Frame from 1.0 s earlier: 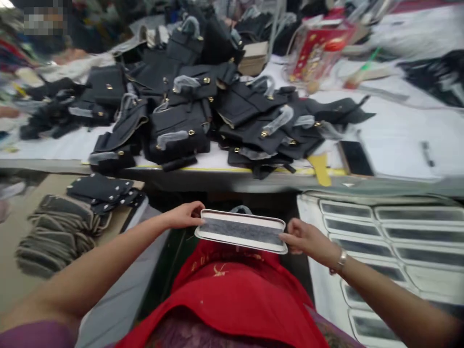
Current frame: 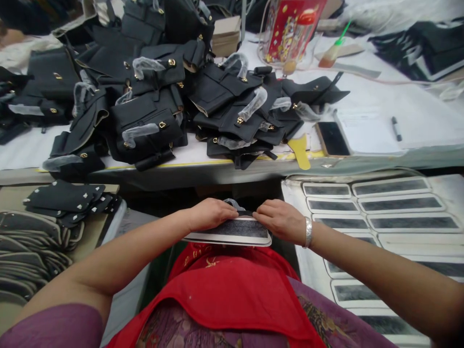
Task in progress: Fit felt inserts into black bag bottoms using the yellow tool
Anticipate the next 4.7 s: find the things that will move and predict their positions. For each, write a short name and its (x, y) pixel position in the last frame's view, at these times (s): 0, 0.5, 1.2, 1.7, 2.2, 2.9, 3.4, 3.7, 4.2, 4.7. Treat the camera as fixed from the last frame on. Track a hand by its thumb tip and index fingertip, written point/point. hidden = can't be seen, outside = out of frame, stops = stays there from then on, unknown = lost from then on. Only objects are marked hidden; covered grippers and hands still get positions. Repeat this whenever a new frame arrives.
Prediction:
grey felt insert with white border: (231, 230) (228, 229) (219, 227) (217, 227) (222, 229) (217, 230) (221, 227) (220, 223) (220, 219) (217, 220)
black bag with wrapped handle: (238, 211) (233, 210) (217, 207) (215, 215) (215, 211) (219, 217) (223, 215) (222, 209) (220, 206) (216, 206)
left hand: (230, 219)/(239, 220) (228, 217)/(237, 219) (207, 216)/(216, 218) (182, 218)/(194, 215) (193, 226)/(197, 217) (234, 244)/(230, 245) (231, 237)/(228, 238) (231, 233)/(227, 234) (224, 229)/(226, 227) (208, 227)/(208, 229)
right hand: (258, 220)/(255, 219) (243, 213)/(252, 211) (219, 214)/(229, 210) (196, 214)/(203, 209) (219, 215)/(224, 210) (252, 242)/(253, 243) (253, 239)/(252, 257) (246, 235)/(239, 247) (232, 229)/(225, 242) (220, 230)/(211, 241)

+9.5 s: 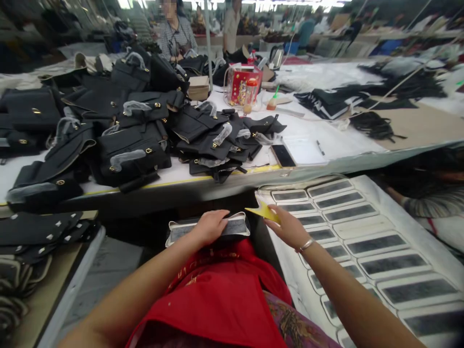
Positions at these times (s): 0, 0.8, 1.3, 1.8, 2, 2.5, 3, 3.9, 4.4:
grey felt insert with white border: (207, 229) (213, 228) (217, 232) (217, 235) (216, 235) (211, 235) (203, 234) stops
black bag with wrapped handle: (216, 241) (216, 240) (220, 244) (219, 247) (217, 246) (212, 245) (204, 245) (208, 222) (206, 222)
yellow plastic scraper tool: (264, 212) (248, 219) (257, 221) (256, 222) (254, 219) (244, 215) (229, 215) (263, 238) (259, 241)
left hand: (226, 219)/(229, 213) (237, 196)/(239, 197) (241, 208)/(239, 216) (236, 215)/(231, 225) (235, 216)/(228, 227) (224, 216)/(219, 226) (208, 217)/(202, 226) (243, 244)/(239, 213) (238, 238)/(241, 210)
right hand: (266, 219)/(268, 208) (246, 205)/(250, 214) (241, 209)/(247, 214) (238, 214)/(244, 217) (235, 214)/(242, 216) (225, 211)/(233, 214) (210, 212)/(218, 214) (254, 224)/(257, 230) (250, 226)/(252, 228)

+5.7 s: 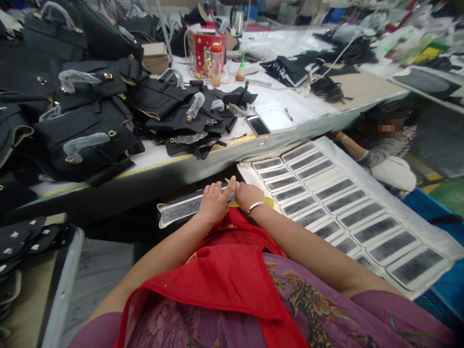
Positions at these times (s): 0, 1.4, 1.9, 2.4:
black bag with wrapped handle: (194, 196) (217, 213) (208, 212) (219, 208)
yellow plastic scraper tool: (248, 201) (263, 174) (247, 175) (262, 167)
left hand: (226, 201)/(233, 178) (232, 207)/(225, 185) (237, 203)/(228, 181) (237, 203)/(231, 181)
right hand: (235, 185)/(238, 189) (262, 152)/(248, 168) (248, 155)/(240, 171) (262, 146)/(253, 164)

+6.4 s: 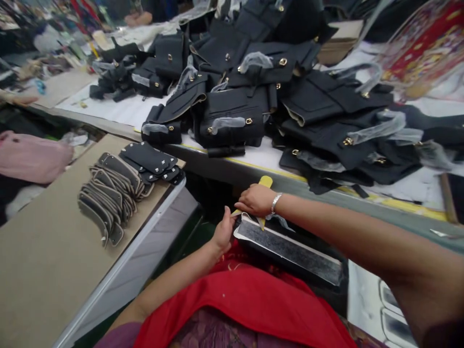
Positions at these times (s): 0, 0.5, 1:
yellow plastic scraper tool: (261, 198) (252, 194) (257, 199)

